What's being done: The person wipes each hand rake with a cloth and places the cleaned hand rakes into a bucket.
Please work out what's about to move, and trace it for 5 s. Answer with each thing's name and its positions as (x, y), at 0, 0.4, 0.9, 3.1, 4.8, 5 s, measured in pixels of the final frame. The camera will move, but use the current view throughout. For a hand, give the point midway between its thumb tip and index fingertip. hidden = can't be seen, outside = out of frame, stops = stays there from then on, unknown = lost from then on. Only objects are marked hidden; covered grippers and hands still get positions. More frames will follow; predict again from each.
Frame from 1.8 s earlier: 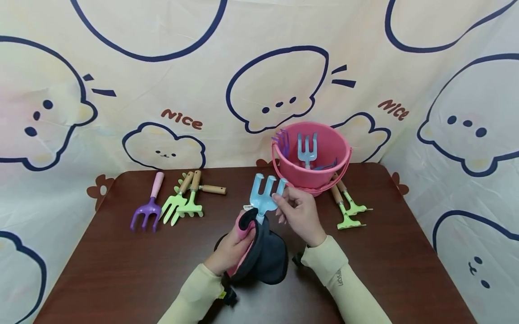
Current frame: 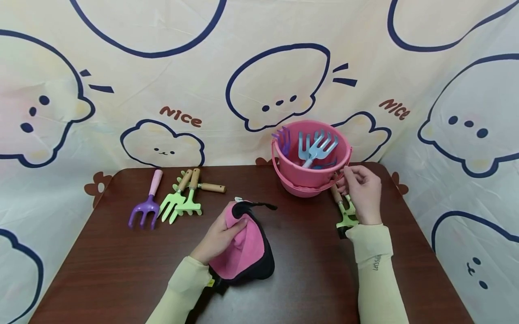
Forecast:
pink and gray cloth: (245, 246) (244, 245) (243, 244) (242, 226) (233, 212) (239, 210)
green rake with wooden handle: (349, 200) (349, 200) (350, 199) (257, 211) (265, 205) (259, 208)
left hand: (242, 215) (241, 215) (240, 215) (234, 206) (228, 209) (231, 206)
right hand: (336, 169) (345, 191) (346, 206) (249, 212) (256, 212) (252, 214)

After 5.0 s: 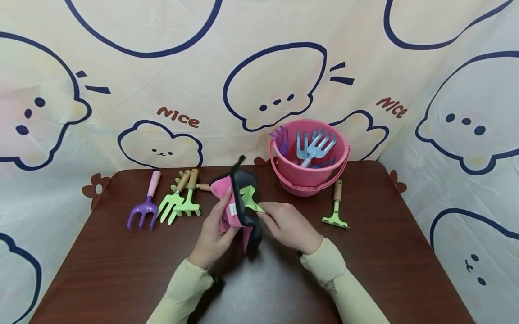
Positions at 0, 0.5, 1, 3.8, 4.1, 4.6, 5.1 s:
pink and gray cloth: (238, 211) (239, 219) (238, 221) hidden (244, 242) (249, 252) (257, 253)
green rake with wooden handle: (257, 208) (249, 216) (250, 214) (244, 213) (230, 205) (249, 219) (259, 212)
left hand: (230, 206) (226, 209) (219, 211) unknown
right hand: (250, 214) (244, 225) (248, 220) (242, 223) (241, 223) (247, 215) (259, 207)

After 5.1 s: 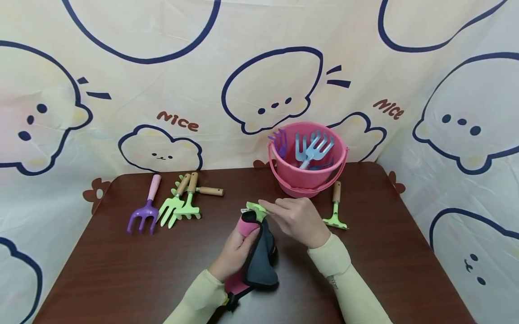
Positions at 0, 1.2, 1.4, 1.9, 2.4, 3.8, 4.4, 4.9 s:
pink and gray cloth: (256, 255) (242, 247) (240, 246) (241, 246) (241, 246) (237, 233) stops
green rake with wooden handle: (259, 214) (289, 184) (314, 168) (323, 166) stops
green rake with wooden handle: (336, 208) (336, 208) (336, 208) (336, 208) (336, 208) (301, 203) (251, 209) (252, 207)
left hand: (254, 224) (240, 214) (237, 210) (238, 210) (239, 211) (219, 205) (227, 201) (217, 207)
right hand: (258, 209) (311, 171) (337, 162) (324, 162) (335, 170) (307, 208) (258, 216) (253, 216)

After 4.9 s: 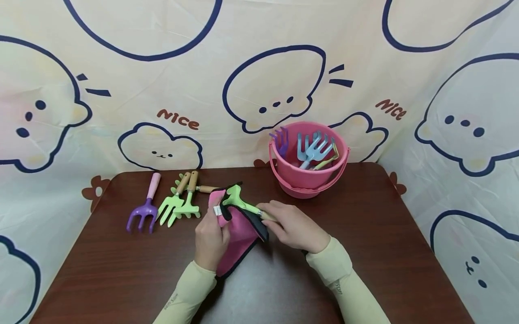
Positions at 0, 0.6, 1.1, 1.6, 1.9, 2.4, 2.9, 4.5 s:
pink and gray cloth: (238, 231) (238, 230) (236, 237) (228, 234) (232, 233) (237, 233) (234, 236) hidden
green rake with wooden handle: (255, 211) (262, 209) (250, 215) (259, 210) (260, 211) (257, 212) (246, 216) (222, 206)
left hand: (217, 207) (225, 203) (219, 211) (206, 212) (225, 203) (222, 204) (215, 205) unknown
right hand: (254, 216) (259, 215) (249, 222) (258, 217) (259, 219) (256, 218) (248, 223) (239, 234)

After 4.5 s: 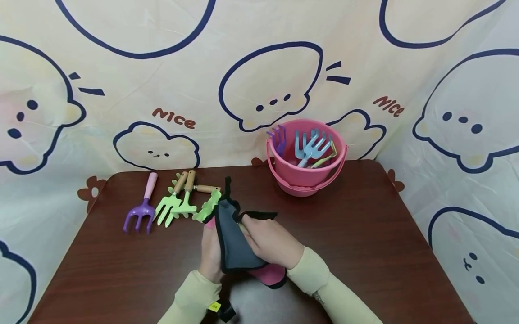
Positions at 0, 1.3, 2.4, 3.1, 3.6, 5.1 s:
pink and gray cloth: hidden (256, 261) (253, 257) (252, 256) (253, 256) (238, 247)
green rake with wooden handle: (217, 207) (263, 219) (291, 184) (336, 162) (318, 162) (320, 162)
right hand: (237, 233) (269, 201) (309, 167) (346, 158) (308, 165) (309, 167)

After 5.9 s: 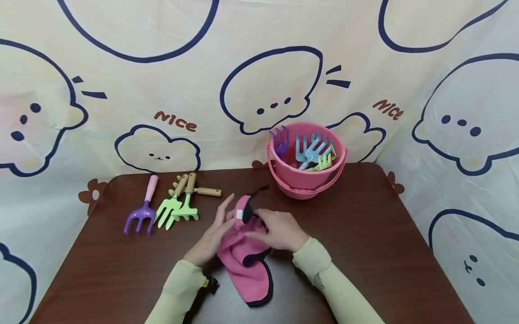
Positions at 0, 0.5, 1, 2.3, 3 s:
pink and gray cloth: (245, 252) (254, 246) (262, 244) (275, 231) (279, 234)
green rake with wooden handle: (188, 198) (189, 196) (207, 215) (209, 204) (238, 212)
left hand: (230, 207) (190, 205) (200, 214) (205, 209) (237, 217)
right hand: (248, 223) (266, 213) (277, 209) (290, 192) (271, 191)

